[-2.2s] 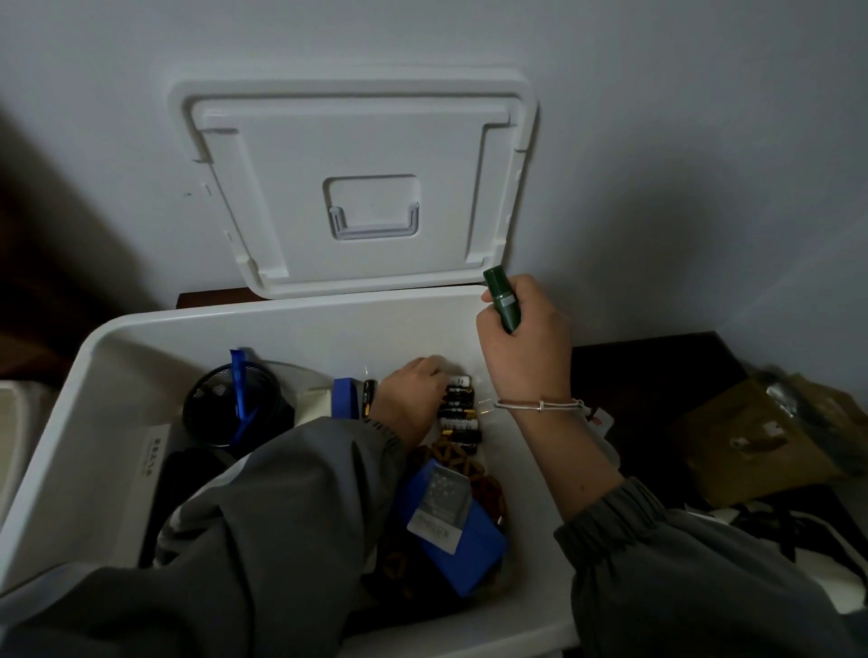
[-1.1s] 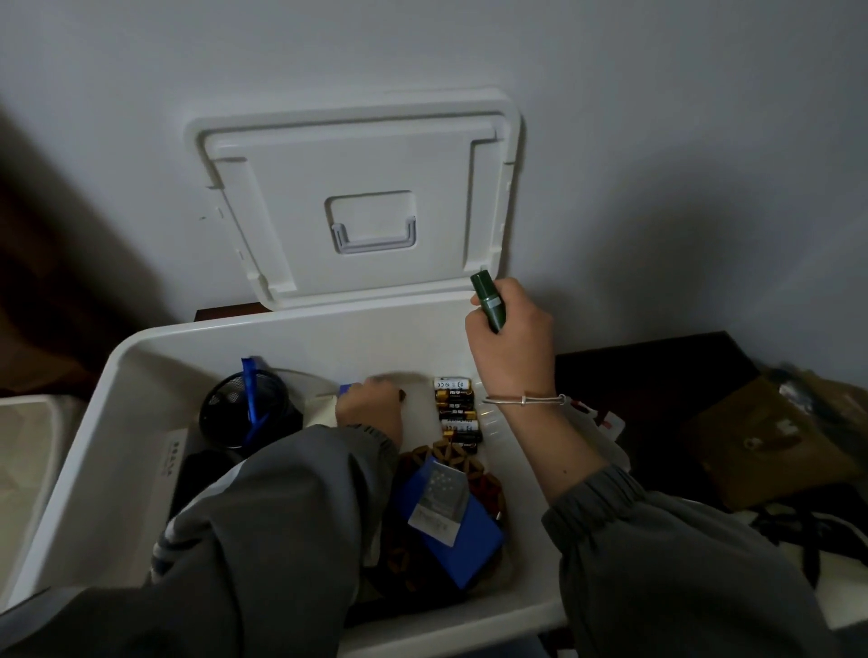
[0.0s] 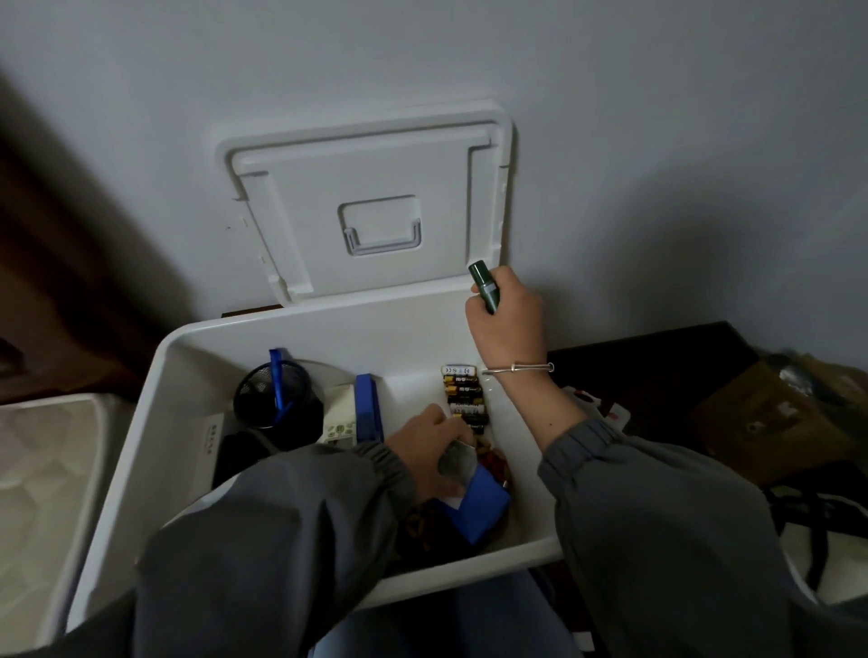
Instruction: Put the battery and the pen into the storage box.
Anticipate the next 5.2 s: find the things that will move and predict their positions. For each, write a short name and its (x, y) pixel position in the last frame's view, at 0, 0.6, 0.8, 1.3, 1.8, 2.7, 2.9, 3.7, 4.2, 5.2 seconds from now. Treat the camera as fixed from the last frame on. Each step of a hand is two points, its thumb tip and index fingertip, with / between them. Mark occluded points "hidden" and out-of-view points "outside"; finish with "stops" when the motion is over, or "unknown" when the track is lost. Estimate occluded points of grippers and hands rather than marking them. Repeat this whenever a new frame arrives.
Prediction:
flat blue box: (476, 505) (476, 505) (464, 494) (444, 438) (419, 374) (425, 373) (432, 377) (429, 380) (434, 379) (439, 387)
clear packet with white label: (457, 468) (396, 537) (381, 549) stops
left hand: (465, 486)/(470, 437) (416, 475)/(406, 461) (438, 511)/(462, 435) (442, 470)/(435, 403) (425, 372)/(404, 397) (421, 377)/(422, 384) (432, 377)/(431, 393) (433, 379)/(428, 403) (441, 380)/(434, 406) (465, 485)/(474, 444)

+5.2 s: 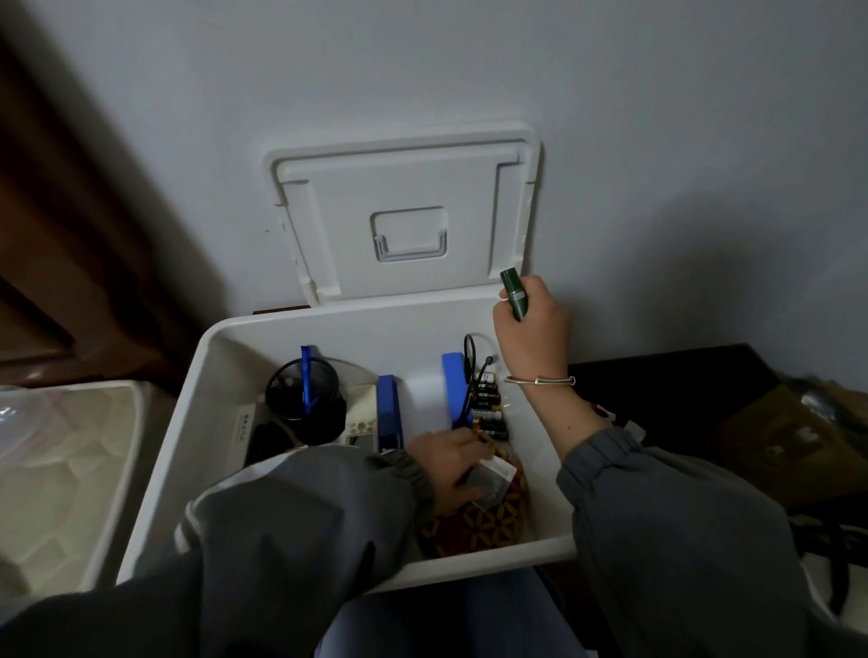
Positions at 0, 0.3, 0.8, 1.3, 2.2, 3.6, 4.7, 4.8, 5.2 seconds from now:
green marker pen: (514, 293) (516, 293) (521, 288) (492, 307) (390, 492) (434, 396) (445, 396) (453, 399) (526, 333)
clear packet with white label: (401, 525) (401, 525) (401, 525) (401, 525) (362, 533) (320, 465) (386, 441) (401, 450) (416, 404)
clear packet with white label: (491, 480) (499, 482) (494, 477) (426, 448) (297, 491) (325, 436) (383, 435) (396, 455) (417, 406)
left hand: (482, 485)/(491, 447) (490, 492)/(508, 446) (492, 484)/(501, 443) (435, 446)/(432, 429) (277, 484)/(270, 472) (341, 446)/(343, 438) (377, 434)/(378, 432) (400, 446)/(396, 441) (418, 407)/(411, 416)
right hand: (507, 301)/(507, 298) (508, 301)/(507, 297) (509, 283)/(508, 292) (479, 307)/(482, 304) (405, 506)/(406, 490) (378, 441)/(393, 433) (403, 437)/(420, 441) (420, 437)/(439, 444) (503, 337)/(525, 322)

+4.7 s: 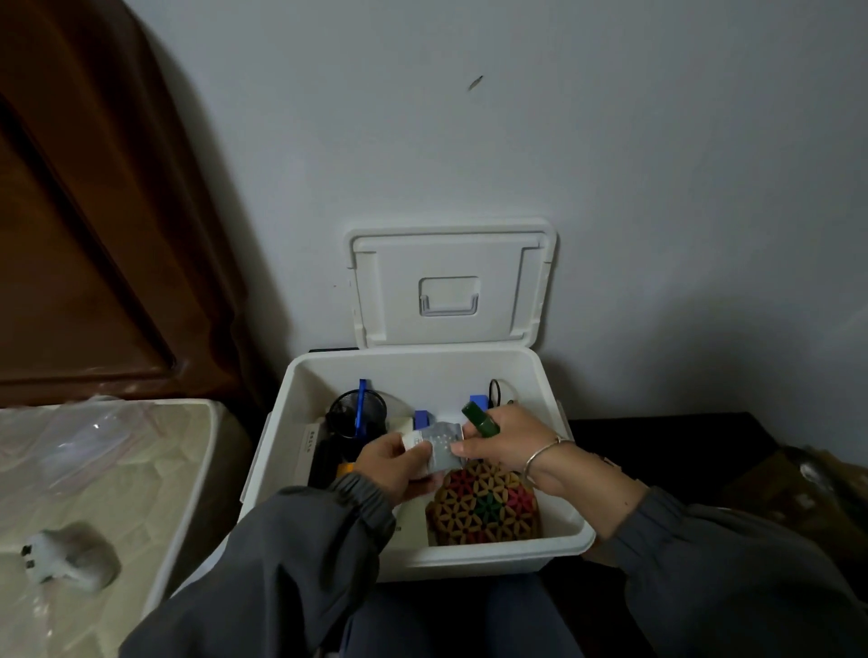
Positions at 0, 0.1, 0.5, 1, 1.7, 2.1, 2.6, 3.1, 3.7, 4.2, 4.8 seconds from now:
green marker pen: (481, 419) (486, 424) (542, 381) (539, 384) (539, 383) (558, 369) (470, 422) (446, 424) (441, 445) stops
clear packet with white label: (441, 446) (448, 457) (448, 436) (455, 426) (462, 418) (454, 430) (454, 430) (454, 430) (454, 430) (454, 430) hidden
clear packet with white label: (431, 448) (439, 466) (446, 438) (454, 427) (462, 419) (454, 430) (454, 430) (454, 430) (454, 430) (454, 430) hidden
small white square case: hidden hidden hidden hidden hidden (385, 495) (385, 495) (385, 495) (385, 495) (380, 494) (456, 432)
left hand: (429, 445)/(430, 444) (444, 457)/(441, 453) (449, 437)/(442, 445) (453, 423)/(436, 431) (463, 419)/(458, 411) (280, 400)/(258, 376) (285, 430)/(282, 421) (286, 428)/(275, 409) stops
right hand: (450, 448)/(462, 452) (460, 450)/(474, 458) (523, 382)/(541, 372) (531, 380)/(540, 367) (532, 378)/(540, 374) (533, 375)/(554, 374) (462, 421)/(456, 413) (437, 422)/(448, 425) (446, 429)/(452, 422) (379, 513)/(386, 474) (458, 454)/(457, 423)

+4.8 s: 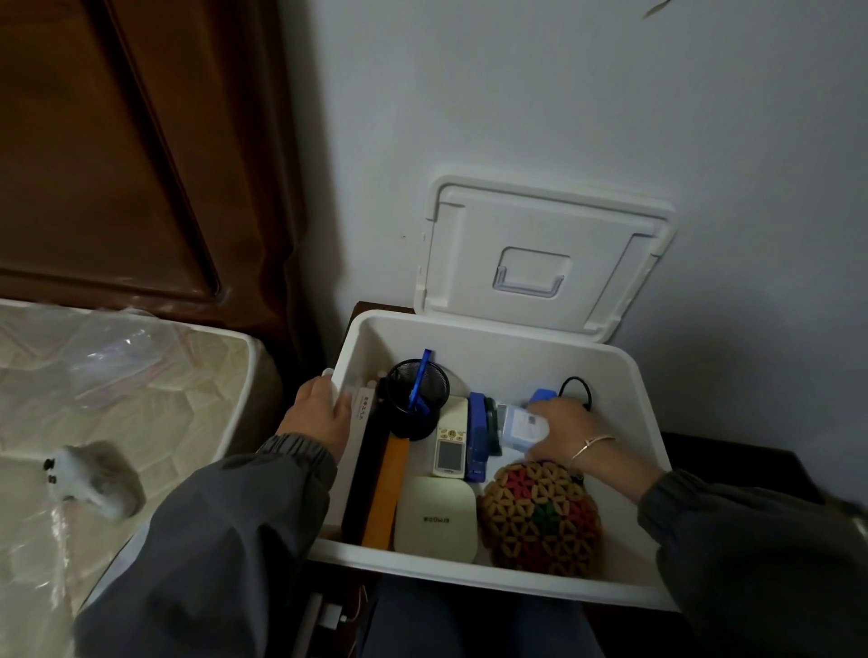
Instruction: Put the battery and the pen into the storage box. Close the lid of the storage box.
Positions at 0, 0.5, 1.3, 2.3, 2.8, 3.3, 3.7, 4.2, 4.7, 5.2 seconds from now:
white lid with handle: (537, 261) (537, 261) (537, 261) (537, 261) (537, 259) (613, 147) (566, 423) (520, 472) (513, 437) (511, 435)
white storage box: (492, 454) (490, 456) (489, 446) (451, 462) stops
small white square case: (522, 427) (504, 414) (512, 412) (512, 412) (512, 412) (512, 412) hidden hidden hidden hidden
left hand: (345, 389)/(329, 371) (346, 388)/(330, 370) (349, 398)/(333, 390) (415, 199)/(399, 188) (439, 245)/(433, 241) (373, 123)/outside (293, 356)/(288, 321) (342, 446)/(333, 421) (347, 414)/(330, 379) (359, 408)/(318, 409)
right hand: (524, 453)/(523, 417) (517, 431)/(514, 398) (579, 402)/(579, 377) (641, 284)/(666, 270) (620, 287)/(636, 268) (807, 228)/(848, 176) (821, 422)/(816, 354) (678, 482)/(663, 451) (660, 433)/(646, 405) (654, 426)/(640, 440)

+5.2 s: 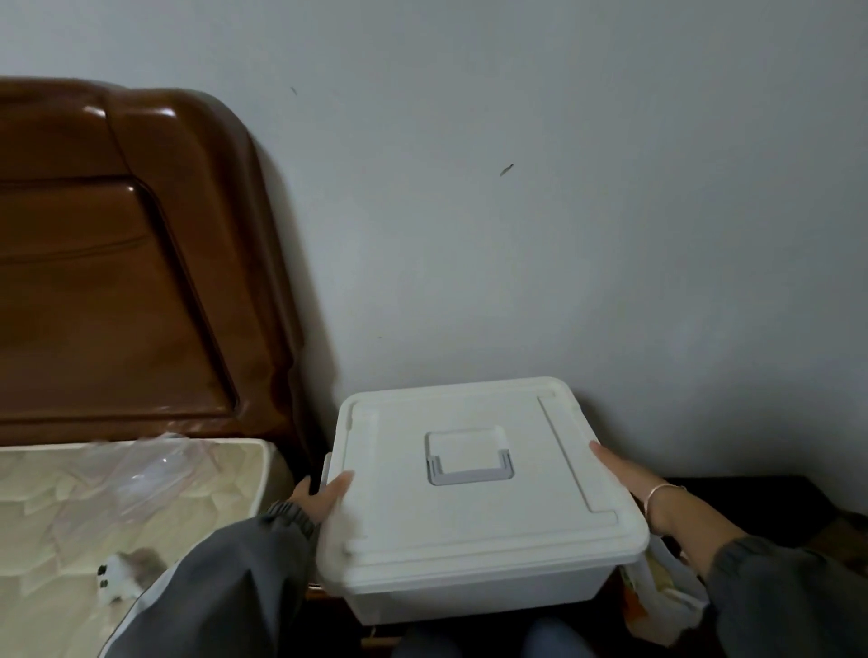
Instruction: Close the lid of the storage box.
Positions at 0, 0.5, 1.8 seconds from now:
white lid with handle: (475, 475) (474, 476) (464, 418)
left hand: (349, 472)/(319, 483) (343, 483)/(324, 479) (352, 417)/(349, 405)
right hand: (586, 446)/(588, 465) (585, 457)/(603, 459) (570, 408)/(576, 391)

